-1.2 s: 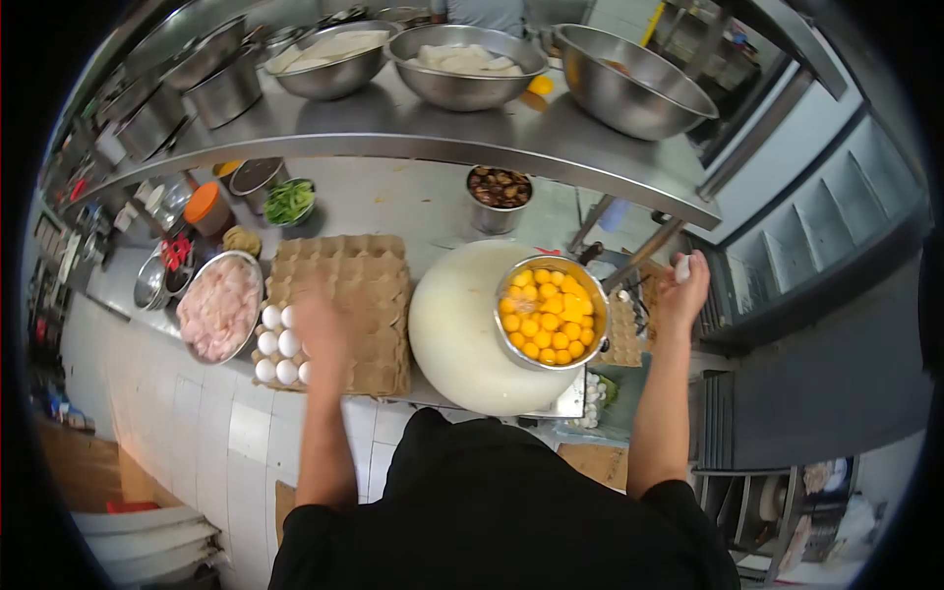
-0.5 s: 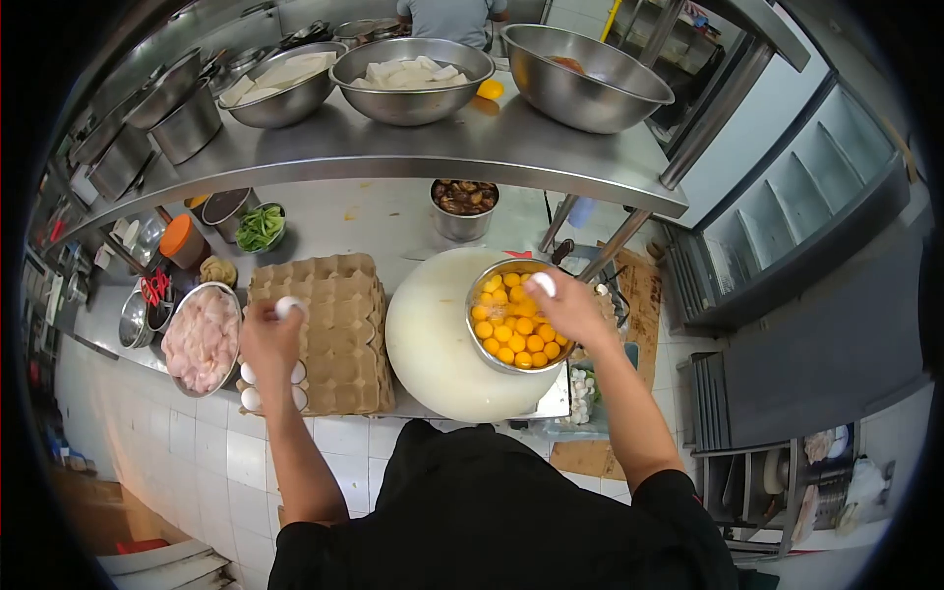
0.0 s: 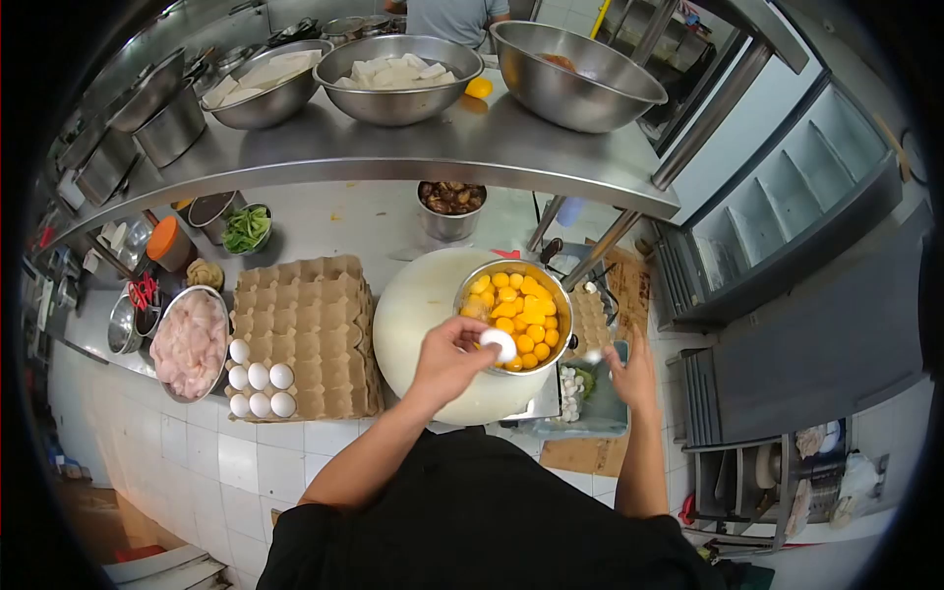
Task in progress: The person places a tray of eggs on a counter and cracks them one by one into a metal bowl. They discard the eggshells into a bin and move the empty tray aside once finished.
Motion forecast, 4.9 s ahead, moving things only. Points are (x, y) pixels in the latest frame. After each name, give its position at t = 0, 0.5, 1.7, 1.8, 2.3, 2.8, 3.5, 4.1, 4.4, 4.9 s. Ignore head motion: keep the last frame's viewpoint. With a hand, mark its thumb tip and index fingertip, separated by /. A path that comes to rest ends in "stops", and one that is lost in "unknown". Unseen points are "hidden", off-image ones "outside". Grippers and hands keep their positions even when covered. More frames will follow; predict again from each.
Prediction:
white egg: (497, 345) (644, 264) (622, 338) (601, 370) hidden hidden hidden hidden hidden hidden
white egg: (282, 403) (282, 403) (398, 358) (453, 364) (640, 266) (585, 289) (601, 356) hidden hidden hidden
white egg: (280, 376) (280, 376) (280, 376) (280, 376) (280, 376) (278, 373) (487, 366) (626, 248) (627, 276) (562, 285)
white egg: (239, 350) (239, 350) (239, 350) (239, 350) (239, 350) (239, 350) (239, 350) (237, 349) (236, 349) (291, 313)
left hand: (496, 343)/(488, 327) (383, 351)/(348, 315) (406, 364)/(394, 337) (459, 373)/(445, 343) (345, 359)/(308, 330) (285, 373)/(266, 370) (489, 365)/(474, 343) (241, 338)/(215, 331) (241, 352)/(228, 349) (292, 312)/(285, 304)
right hand: (618, 344)/(640, 320) (640, 253)/(644, 239) (618, 343)/(638, 317) (609, 350)/(635, 322) (641, 250)/(639, 240) (578, 281)/(567, 275) (615, 342)/(639, 301) (644, 236)/(641, 231) (634, 257)/(624, 246) (542, 282)/(561, 252)

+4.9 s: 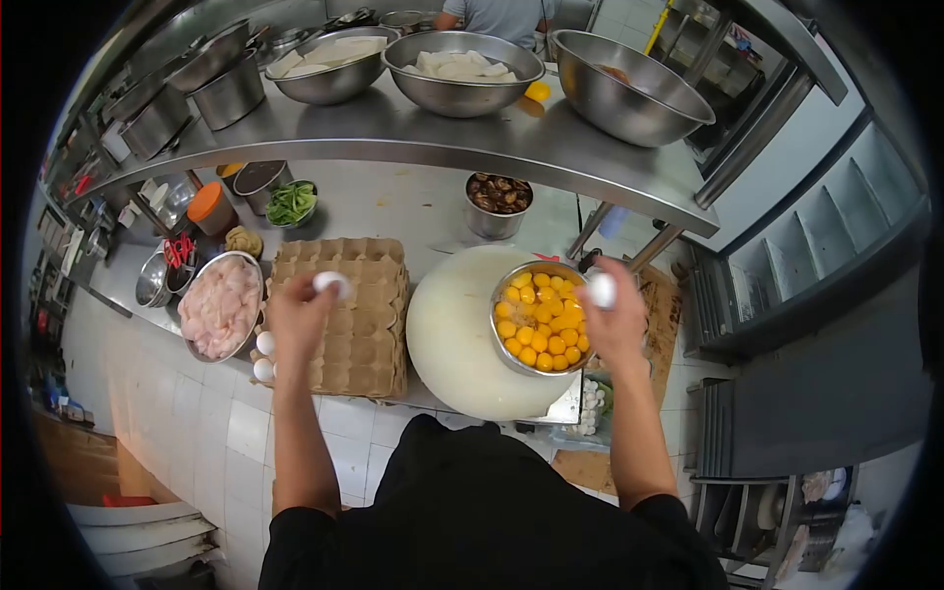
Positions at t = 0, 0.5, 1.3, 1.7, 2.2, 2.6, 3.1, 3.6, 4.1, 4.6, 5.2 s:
white egg: (330, 285) (562, 358) (631, 294) (591, 286) hidden hidden hidden hidden hidden hidden hidden
white egg: (287, 343) (287, 343) (282, 339) (422, 316) (565, 363) (644, 274) (582, 293) (648, 346) hidden hidden hidden
white egg: (265, 342) (265, 342) (265, 342) (265, 342) (265, 342) (265, 335) (266, 326) (509, 343) (668, 282) (634, 294) (699, 271)
left hand: (332, 284)/(326, 276) (557, 357)/(546, 326) (292, 340)/(277, 330) (437, 320)/(422, 304) (577, 363)/(563, 334) (306, 320)/(277, 294) (273, 326)/(258, 313) (508, 345)/(498, 318) (536, 367)/(517, 320) (421, 370)/(409, 344) (443, 425)/(429, 402)
right hand: (582, 285)/(603, 258) (574, 374)/(592, 324) (637, 280)/(623, 272) (574, 286)/(589, 256) (568, 381)/(583, 329) (644, 263)/(643, 252) (563, 295)/(572, 280) (651, 351)/(669, 322) (674, 270)/(674, 257) (644, 281)/(633, 273) (676, 260)/(700, 242)

